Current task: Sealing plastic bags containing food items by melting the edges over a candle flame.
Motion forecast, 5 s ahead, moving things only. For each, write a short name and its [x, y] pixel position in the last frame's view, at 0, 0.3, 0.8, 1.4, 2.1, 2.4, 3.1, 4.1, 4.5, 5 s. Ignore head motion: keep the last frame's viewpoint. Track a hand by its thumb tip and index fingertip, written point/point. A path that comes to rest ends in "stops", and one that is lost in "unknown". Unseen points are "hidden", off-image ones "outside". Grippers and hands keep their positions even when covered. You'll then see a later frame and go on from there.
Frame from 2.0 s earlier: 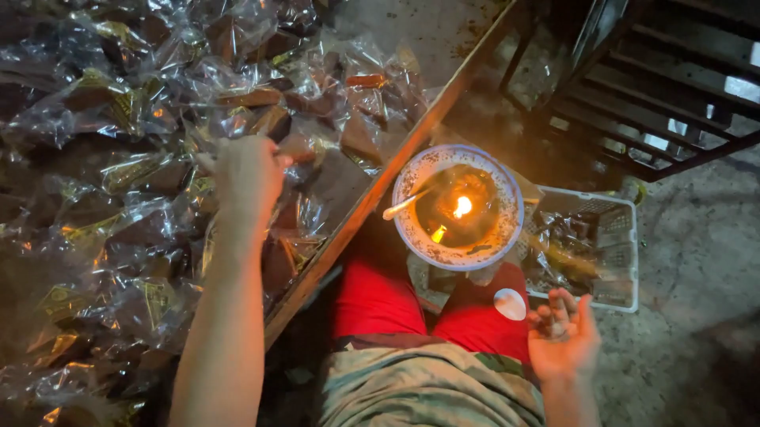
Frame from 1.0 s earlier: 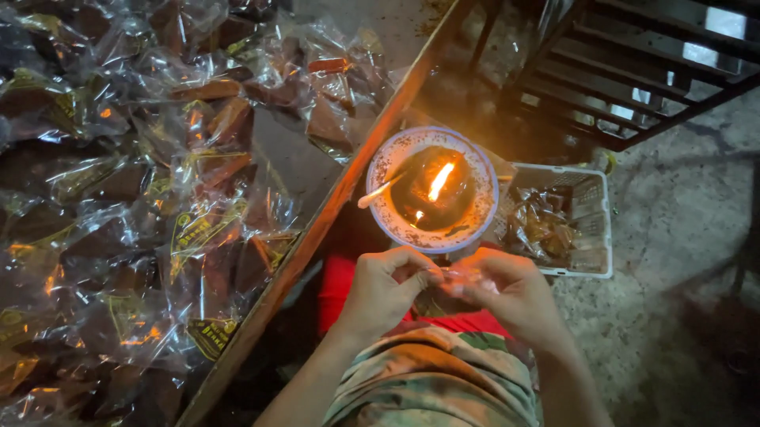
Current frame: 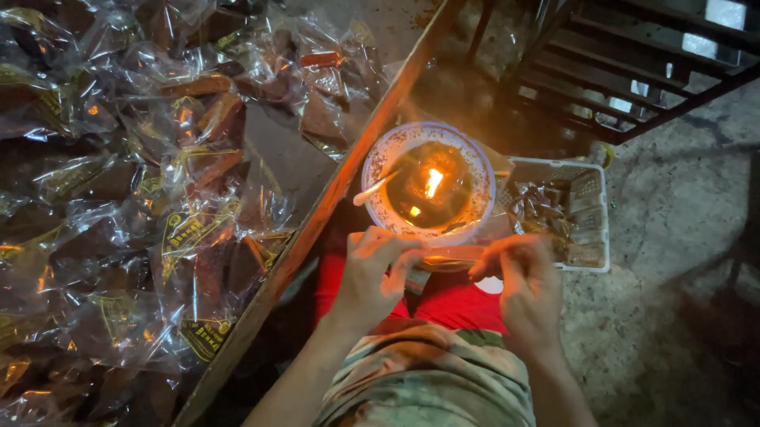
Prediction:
brown food wedge in clear bag: [445, 261] [440, 261] [441, 270] [422, 235] [435, 281] [461, 309] hidden hidden hidden hidden
brown food wedge in clear bag: [261, 204] [261, 204] [261, 204] [261, 204] [261, 204] [261, 204] [250, 195] [440, 292] [443, 289] [447, 320]
left hand: [417, 252]/[423, 252] [422, 252]/[422, 261] [425, 268]/[437, 247] [436, 214]/[433, 240] [449, 305]/[444, 257] [456, 325]/[478, 274] [233, 166]/[235, 170] [431, 282]/[433, 288] [428, 280]/[426, 271] [442, 322]/[447, 302]
right hand: [505, 246]/[493, 254] [459, 261]/[464, 264] [448, 269]/[466, 274] [500, 255]/[508, 269] [458, 278]/[463, 288] [450, 299]/[457, 308] [522, 258]/[512, 257] [427, 316]/[429, 260] [458, 285]/[466, 287] [463, 304]/[478, 321]

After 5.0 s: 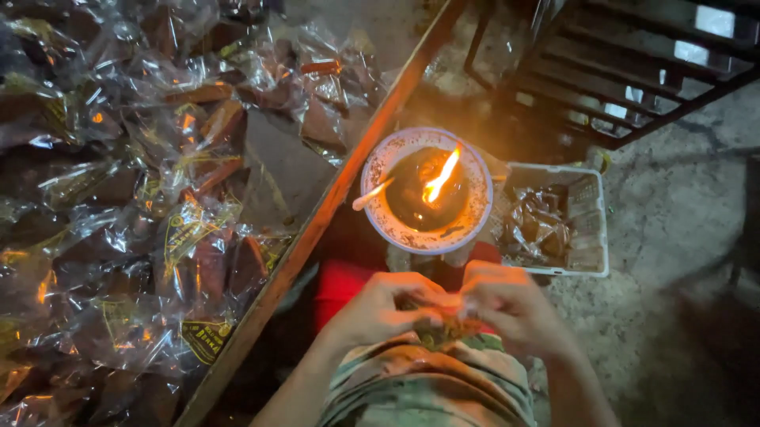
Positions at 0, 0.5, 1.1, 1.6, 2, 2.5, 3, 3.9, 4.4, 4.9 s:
brown food wedge in clear bag: [446, 318] [441, 272] [426, 272] [452, 268] [425, 239] [439, 262] [461, 310] hidden hidden hidden
brown food wedge in clear bag: [207, 273] [207, 273] [207, 273] [207, 273] [207, 273] [207, 273] [207, 273] [152, 226] [422, 298] [437, 299]
left hand: [441, 320]/[447, 301] [428, 276]/[420, 270] [408, 253]/[406, 253] [465, 282]/[445, 254] [435, 221]/[418, 253] [469, 274]/[453, 265] [449, 333]/[469, 262] [126, 226]/[97, 205] [422, 283]/[417, 281] [439, 272]/[444, 277]
right hand: [462, 302]/[477, 319] [470, 262]/[485, 257] [462, 263]/[463, 275] [485, 268]/[502, 258] [510, 262]/[512, 256] [453, 245]/[456, 253] [456, 293]/[442, 289] [516, 264]/[507, 261] [445, 277]/[444, 291] [448, 293]/[472, 304]

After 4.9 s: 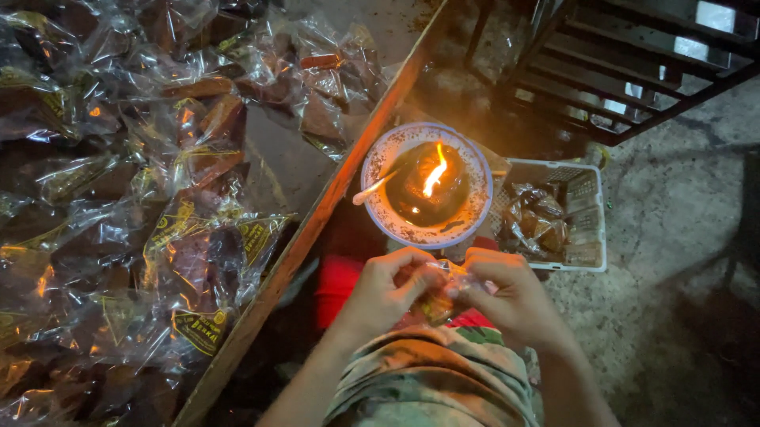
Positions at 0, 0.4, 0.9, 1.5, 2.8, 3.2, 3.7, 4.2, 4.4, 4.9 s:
brown food wedge in clear bag: [437, 294] [442, 266] [434, 279] [427, 256] [435, 262] [493, 257] hidden hidden hidden hidden
brown food wedge in clear bag: [241, 246] [241, 246] [241, 246] [241, 246] [241, 246] [241, 246] [252, 227] [431, 277] [423, 281] [434, 257]
left hand: [439, 267]/[444, 272] [435, 275]/[429, 268] [430, 278]/[423, 281] [405, 237]/[400, 235] [451, 285]/[438, 245] [430, 286]/[427, 207] [275, 221]/[267, 225] [422, 273]/[413, 269] [416, 270]/[415, 268] [424, 275]/[415, 249]
right hand: [448, 287]/[471, 299] [454, 291]/[472, 241] [469, 255]/[466, 250] [458, 257]/[468, 274] [460, 251]/[464, 268] [511, 250]/[497, 270] [524, 246]/[497, 238] [449, 249]/[460, 246] [433, 288]/[450, 281] [478, 250]/[467, 257]

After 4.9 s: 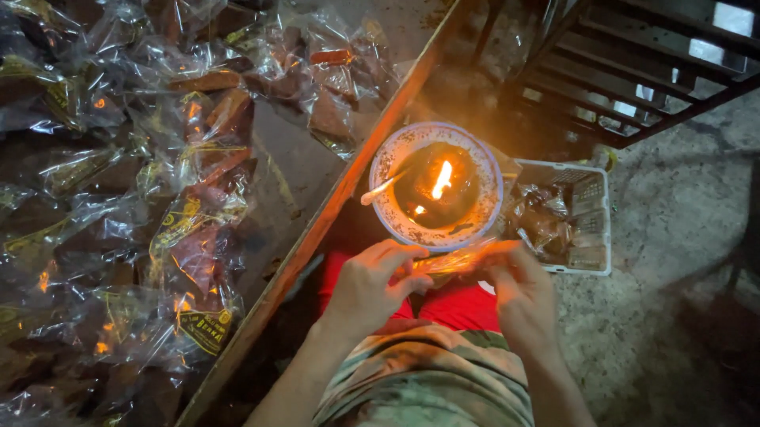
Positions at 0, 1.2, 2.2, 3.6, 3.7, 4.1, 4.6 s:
brown food wedge in clear bag: [446, 266] [433, 231] [484, 268] hidden hidden hidden hidden
brown food wedge in clear bag: [220, 163] [220, 163] [220, 163] [438, 299] [439, 298] [444, 315] [447, 277]
left hand: [432, 281]/[423, 255] [439, 217]/[432, 247] [473, 322]/[471, 253] [439, 284]/[447, 276] [443, 278]/[449, 285] [453, 312]/[449, 298] [446, 287]/[441, 263]
right hand: [488, 256]/[477, 264] [547, 259]/[552, 269] [477, 270]/[476, 278] [461, 263]/[452, 280] [464, 263]/[463, 288] [446, 295]/[453, 298] [463, 281]/[475, 261]

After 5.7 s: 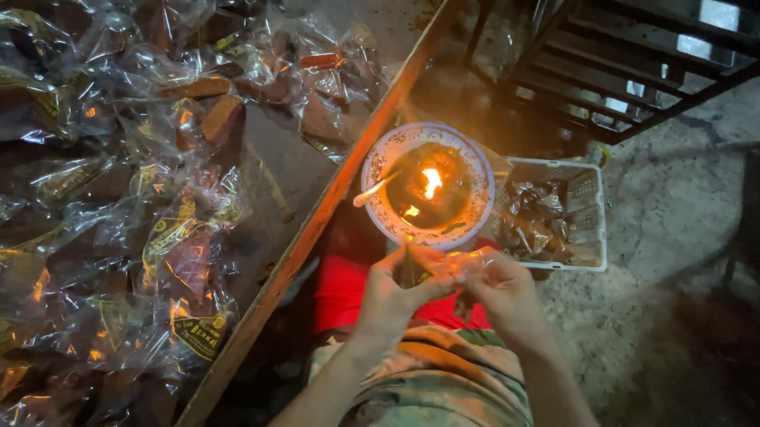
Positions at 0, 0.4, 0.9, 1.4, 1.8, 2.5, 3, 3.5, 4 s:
brown food wedge in clear bag: [433, 268] [452, 268] [435, 262] [444, 270] [426, 237] [435, 282] hidden hidden hidden
brown food wedge in clear bag: [220, 119] [220, 119] [220, 119] [220, 119] [220, 119] [220, 119] [220, 119] [133, 104] [412, 272]
left hand: [451, 281]/[441, 260] [439, 274]/[432, 269] [423, 262]/[422, 260] [452, 277]/[438, 248] [429, 221]/[438, 246] [449, 303]/[449, 255] [209, 111]/[153, 85] [49, 128]/[83, 120] [405, 271]/[417, 267]
right hand: [455, 274]/[461, 281] [487, 258]/[496, 243] [461, 262]/[471, 267] [456, 263]/[482, 264] [517, 266]/[525, 260] [452, 281]/[459, 286] [542, 260]/[526, 269] [513, 262]/[501, 259] [420, 277]/[413, 252]

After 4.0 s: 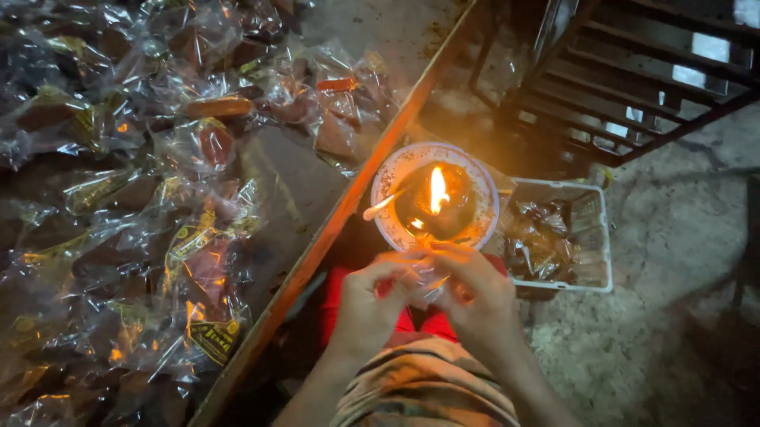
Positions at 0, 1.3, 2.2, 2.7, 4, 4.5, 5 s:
brown food wedge in clear bag: [423, 279] [457, 286] [451, 283] [434, 246] hidden hidden hidden
brown food wedge in clear bag: [218, 108] [218, 108] [218, 108] [218, 108] [218, 108] [190, 109] [426, 255]
left hand: [417, 274]/[428, 273] [440, 277]/[452, 272] [465, 285]/[456, 264] [445, 229]/[420, 255] [237, 132]/[170, 94] [198, 111]/[171, 100] [424, 270]/[416, 233]
right hand: [430, 283]/[424, 259] [463, 286]/[470, 288] [464, 281]/[468, 277] [502, 255]/[504, 266] [560, 279]/[536, 287] [530, 271]/[524, 269] [451, 278]/[441, 286]

